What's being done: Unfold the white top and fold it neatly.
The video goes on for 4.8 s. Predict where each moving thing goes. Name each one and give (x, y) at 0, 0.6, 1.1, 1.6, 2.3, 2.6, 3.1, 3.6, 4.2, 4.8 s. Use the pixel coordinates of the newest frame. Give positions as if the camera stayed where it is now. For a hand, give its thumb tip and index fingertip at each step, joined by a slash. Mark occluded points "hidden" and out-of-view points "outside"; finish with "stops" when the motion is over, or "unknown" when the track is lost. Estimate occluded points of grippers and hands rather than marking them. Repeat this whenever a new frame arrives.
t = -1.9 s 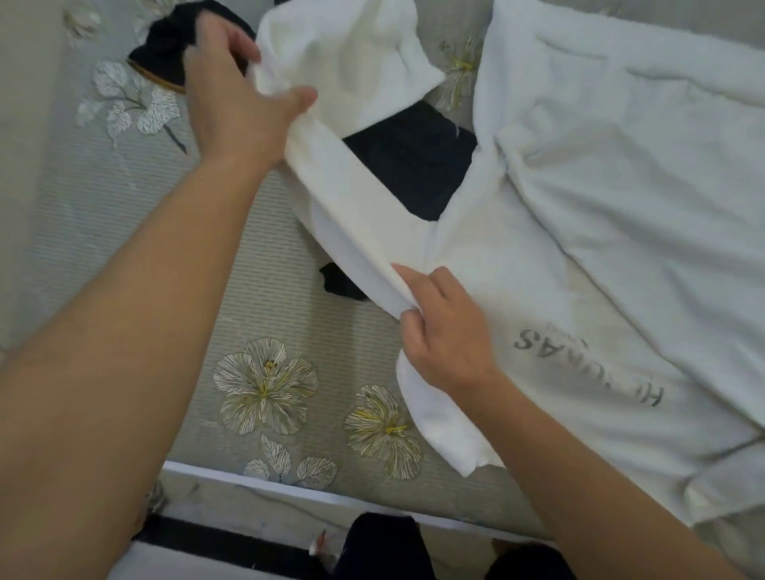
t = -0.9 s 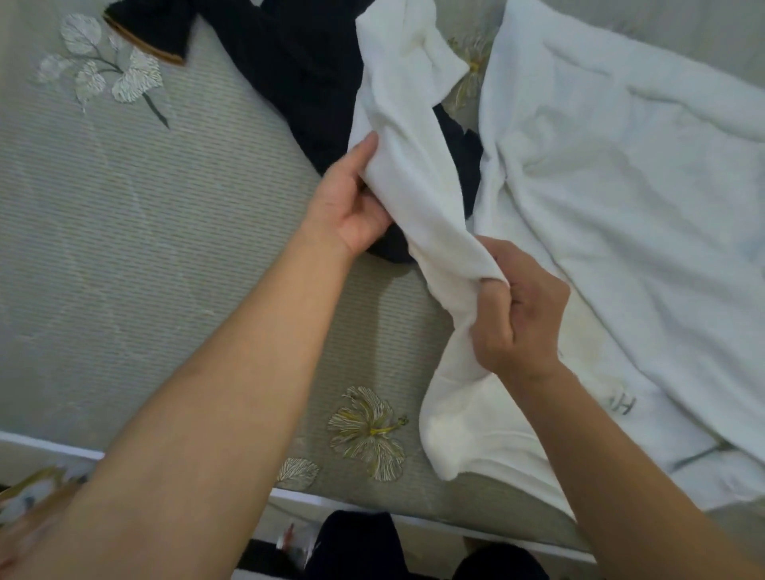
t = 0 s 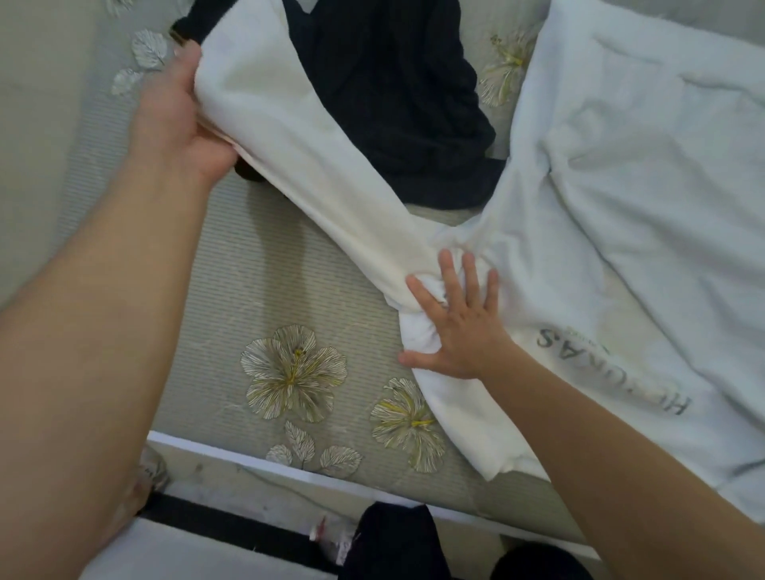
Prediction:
white long-sleeved top: (639, 257) (713, 296) (671, 296) (674, 314) (678, 356) (739, 482) outside (712, 409) (701, 350) (708, 349)
left hand: (221, 63)/(237, 60) (675, 322)/outside (572, 343)/(577, 337) (516, 462)/(512, 421) (472, 495)/(489, 473) outside/(502, 554) outside (633, 259)/(618, 236) (634, 291)/(621, 239) (682, 359)/(683, 300)
right hand: (400, 356)/(415, 276) outside/(721, 307) outside (660, 494)/(675, 439) (705, 536)/(682, 501) outside outside outside (751, 342)/outside outside

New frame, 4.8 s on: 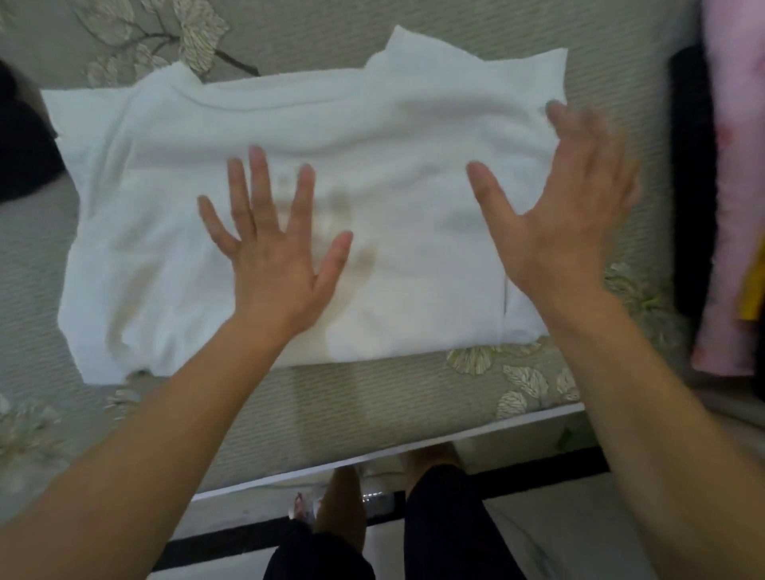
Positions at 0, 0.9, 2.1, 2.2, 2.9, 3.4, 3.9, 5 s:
white long-sleeved top: (341, 209) (361, 217) (292, 213) (287, 210) (281, 211) (294, 201) outside (735, 153)
left hand: (342, 230)/(302, 165) (410, 244)/(387, 180) (197, 291)/(155, 235) (202, 289)/(165, 232) (133, 237)/(131, 235) outside unknown
right hand: (482, 163)/(558, 111) (511, 225)/(496, 208) (239, 298)/(290, 240) (242, 290)/(295, 236) (262, 239)/(298, 234) (244, 251)/(262, 143) unknown

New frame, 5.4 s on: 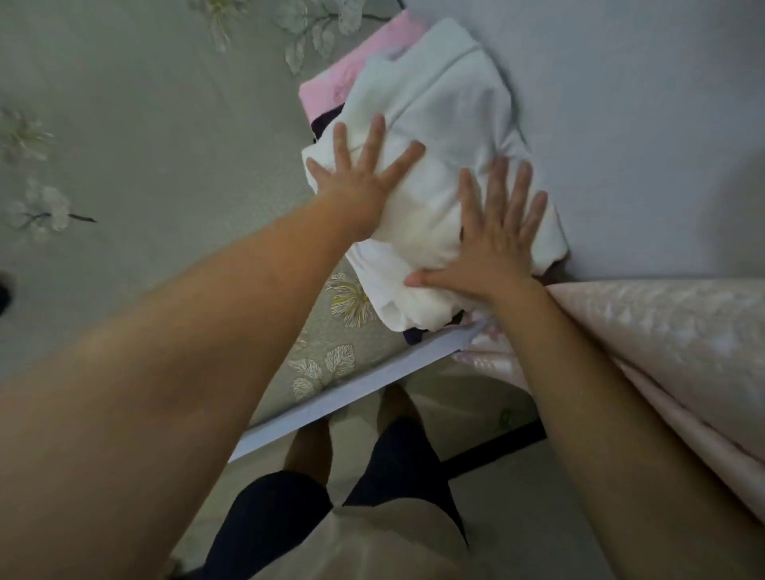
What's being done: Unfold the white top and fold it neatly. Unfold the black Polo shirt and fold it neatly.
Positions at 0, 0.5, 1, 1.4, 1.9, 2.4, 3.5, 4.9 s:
white long-sleeved top: (433, 177) (425, 184) (236, 309) stops
black polo shirt with orange trim: (5, 294) (5, 294) (5, 294) (5, 294) (5, 294) (5, 294) outside outside
left hand: (358, 209)/(415, 137) (353, 233)/(398, 149) outside unknown

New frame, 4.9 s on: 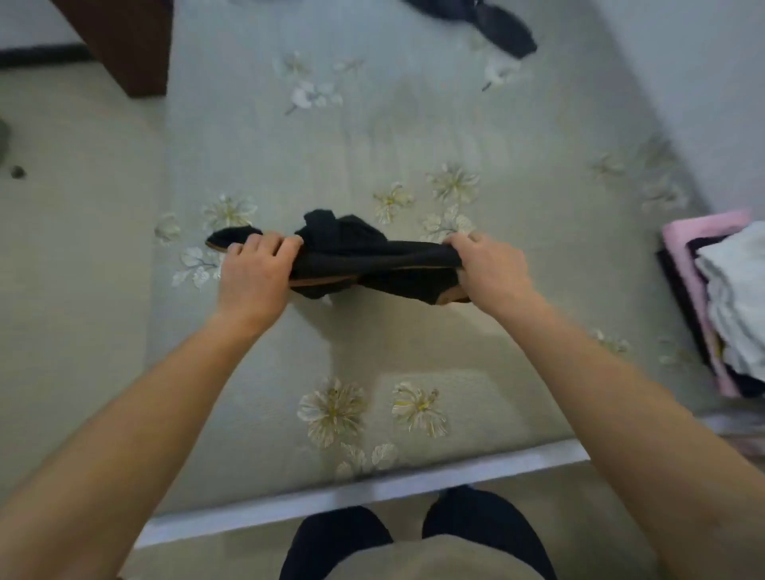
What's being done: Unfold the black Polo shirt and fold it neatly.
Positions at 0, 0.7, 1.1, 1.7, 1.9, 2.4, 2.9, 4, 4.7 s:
black polo shirt with orange trim: (365, 263) (399, 263) (417, 286) (394, 296) (383, 296) (447, 271) (521, 269) (489, 426) (453, 327)
left hand: (272, 277)/(286, 246) (234, 14)/(262, 4) (386, 209)/(360, 221) (339, 205)/(347, 178) (325, 224)/(321, 189) (438, 131)/(381, 162) (562, 141)/(445, 179) (524, 283)/(386, 295) (450, 216)/(399, 229)
right hand: (456, 262)/(446, 240) (549, 90)/(563, 113) (552, 101)/(544, 109) (478, 224)/(472, 189) (433, 171)/(453, 187) (544, 104)/(588, 132) (668, 120)/(739, 128) (662, 256)/(735, 291) (490, 201)/(517, 223)

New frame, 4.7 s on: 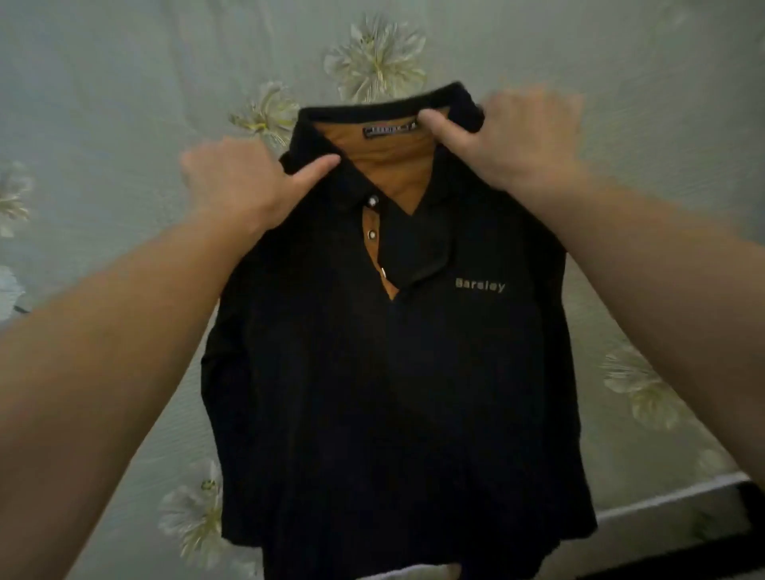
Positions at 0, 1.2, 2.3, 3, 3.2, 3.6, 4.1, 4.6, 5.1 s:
black polo shirt with orange trim: (394, 359) (400, 342) (373, 382) (375, 386) (369, 383) (342, 408) (314, 438) (401, 363) (431, 367)
left hand: (345, 160)/(254, 204) (344, 245)/(326, 208) (205, 377)/(201, 380) (123, 400)/(122, 391) (120, 386)/(116, 391) (132, 407)/(119, 407) (168, 362)/(148, 354) (436, 460)/(420, 400) (495, 497)/(496, 438)
right hand: (424, 110)/(495, 146) (393, 254)/(398, 208) (244, 514)/(270, 457) (261, 489)/(249, 445) (235, 483)/(242, 437) (140, 550)/(150, 548) (370, 474)/(380, 457) (561, 458)/(590, 438) (760, 501)/(715, 501)

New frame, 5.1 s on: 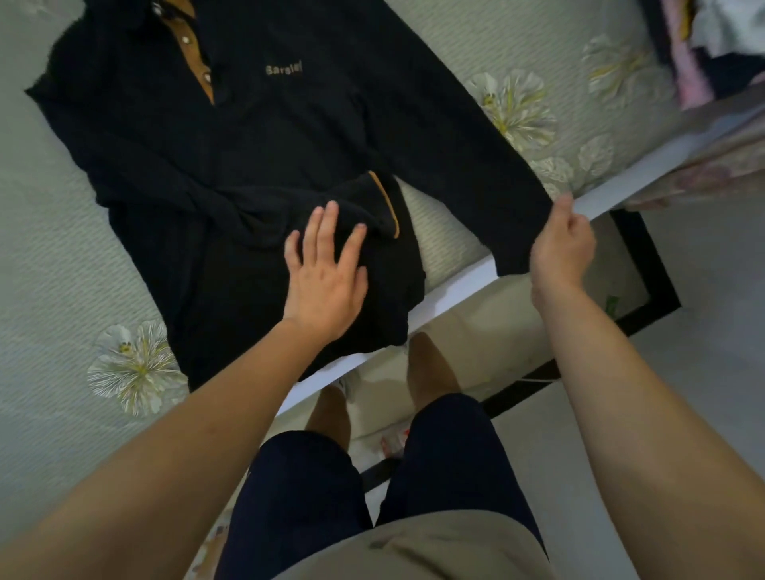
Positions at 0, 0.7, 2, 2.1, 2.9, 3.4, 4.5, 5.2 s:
black polo shirt with orange trim: (269, 161) (262, 188) (273, 221) (273, 226) (232, 220) (218, 102) (233, 81) (232, 101)
left hand: (371, 273)/(360, 222) (208, 289)/(186, 270) (257, 366)/(254, 369) (258, 372)/(254, 363) (170, 323)/(171, 323) outside/(30, 51) (192, 112)/(136, 85) (283, 196)/(274, 146)
right hand: (567, 192)/(542, 212) (294, 186)/(302, 146) (404, 303)/(410, 297) (411, 289)/(418, 281) (388, 223)/(395, 213) outside (268, 63)/(276, 14) (346, 135)/(359, 138)

